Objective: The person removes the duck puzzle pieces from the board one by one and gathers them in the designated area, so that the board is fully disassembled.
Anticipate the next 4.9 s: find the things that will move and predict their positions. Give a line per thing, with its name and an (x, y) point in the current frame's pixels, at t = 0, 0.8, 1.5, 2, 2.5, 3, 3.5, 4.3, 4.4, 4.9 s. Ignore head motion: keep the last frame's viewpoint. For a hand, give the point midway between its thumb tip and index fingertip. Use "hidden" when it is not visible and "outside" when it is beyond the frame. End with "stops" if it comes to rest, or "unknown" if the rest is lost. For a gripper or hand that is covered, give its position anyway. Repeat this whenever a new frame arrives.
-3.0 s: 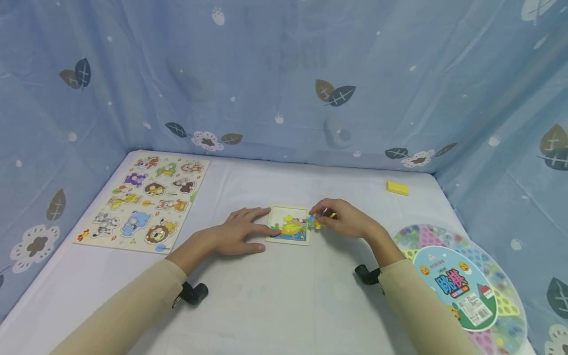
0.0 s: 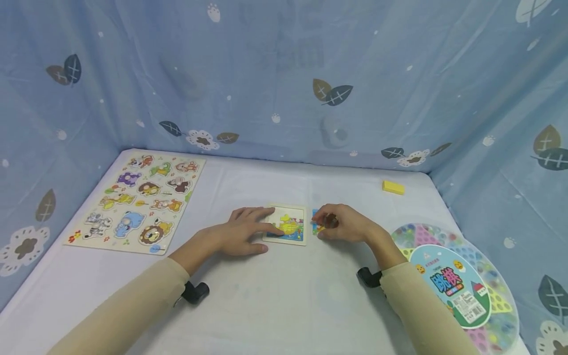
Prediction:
yellow duck-body jigsaw piece: (287, 226) (287, 226) (284, 224) (284, 222) (285, 221) (285, 221) (288, 221) (300, 221) (305, 220) (323, 220)
right hand: (319, 230) (295, 221) (286, 220) (285, 219) (285, 218) (286, 218) (289, 218) (304, 216) (308, 216) (326, 218)

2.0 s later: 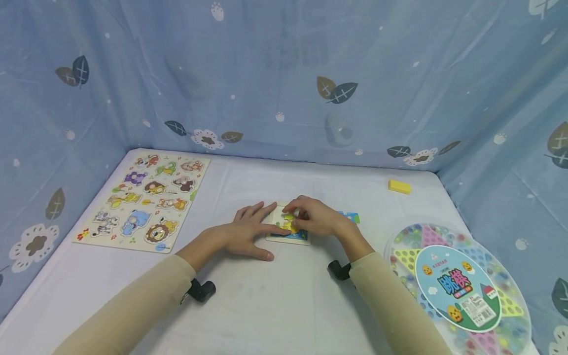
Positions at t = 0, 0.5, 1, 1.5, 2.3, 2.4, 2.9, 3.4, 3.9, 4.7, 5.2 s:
yellow duck-body jigsaw piece: (288, 222) (289, 220) (289, 220) (292, 220) (303, 221) (309, 220) (327, 220) (339, 222) (342, 229) stops
right hand: (289, 218) (289, 217) (290, 217) (293, 217) (308, 215) (312, 216) (330, 217) (342, 219) (345, 226) stops

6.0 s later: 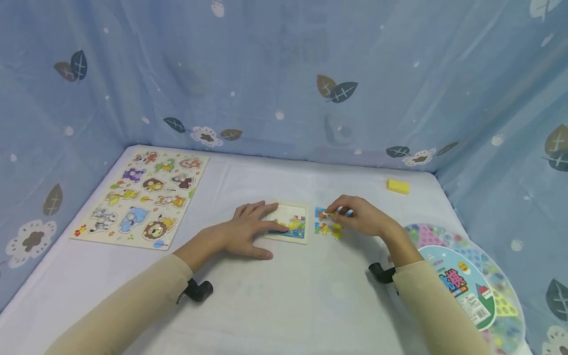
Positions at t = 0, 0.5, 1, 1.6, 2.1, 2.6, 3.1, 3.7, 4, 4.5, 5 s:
right hand: (332, 218) (325, 218) (320, 217) (297, 224) (296, 229) (296, 229) (298, 228) (298, 227) (298, 224) (300, 216) (312, 215)

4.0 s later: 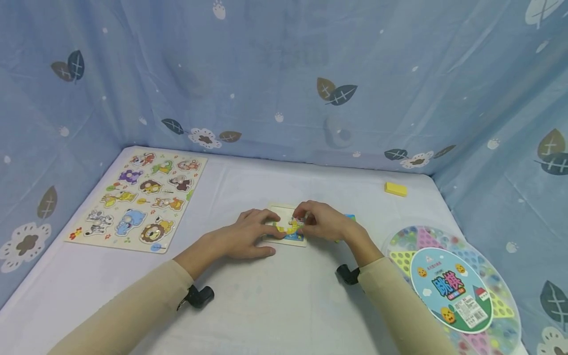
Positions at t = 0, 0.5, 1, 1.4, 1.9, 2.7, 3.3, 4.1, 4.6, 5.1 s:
multicolored duck-tail jigsaw piece: (296, 224) (297, 221) (308, 221) (324, 223) (345, 228) (353, 235) stops
left hand: (280, 247) (280, 247) (284, 246) (284, 247) (284, 247) (283, 247) (284, 246) (273, 227) stops
right hand: (297, 226) (299, 218) (312, 218) (327, 221) (345, 226) (355, 234) (356, 233) (324, 225) (295, 226) (278, 227)

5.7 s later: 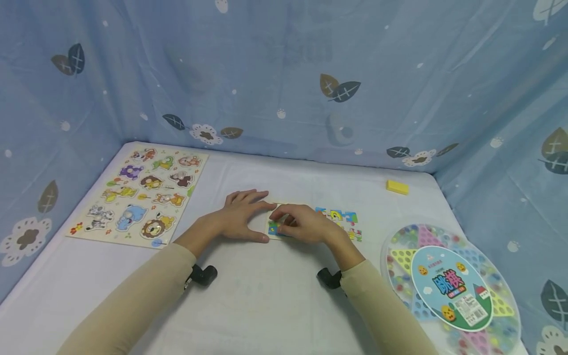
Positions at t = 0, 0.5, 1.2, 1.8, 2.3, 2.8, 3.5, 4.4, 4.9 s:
blue and green corner jigsaw piece: (273, 229) (276, 228) (275, 229) (287, 229) (310, 232) (323, 238) (322, 242) stops
right hand: (275, 227) (275, 227) (274, 229) (289, 226) (312, 230) (324, 237) (322, 242) (321, 242) (304, 234)

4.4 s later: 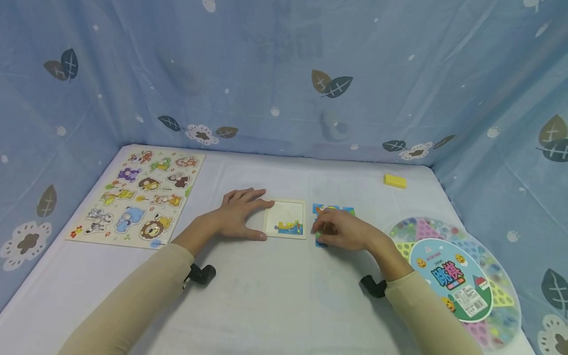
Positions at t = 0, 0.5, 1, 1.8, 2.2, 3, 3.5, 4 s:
yellow and blue edge jigsaw piece: (285, 229) (285, 229) (283, 229) (283, 228) (282, 227) (284, 225) (292, 226) (302, 222)
right hand: (318, 238) (300, 231) (287, 227) (282, 230) (281, 228) (283, 223) (292, 221) (305, 221)

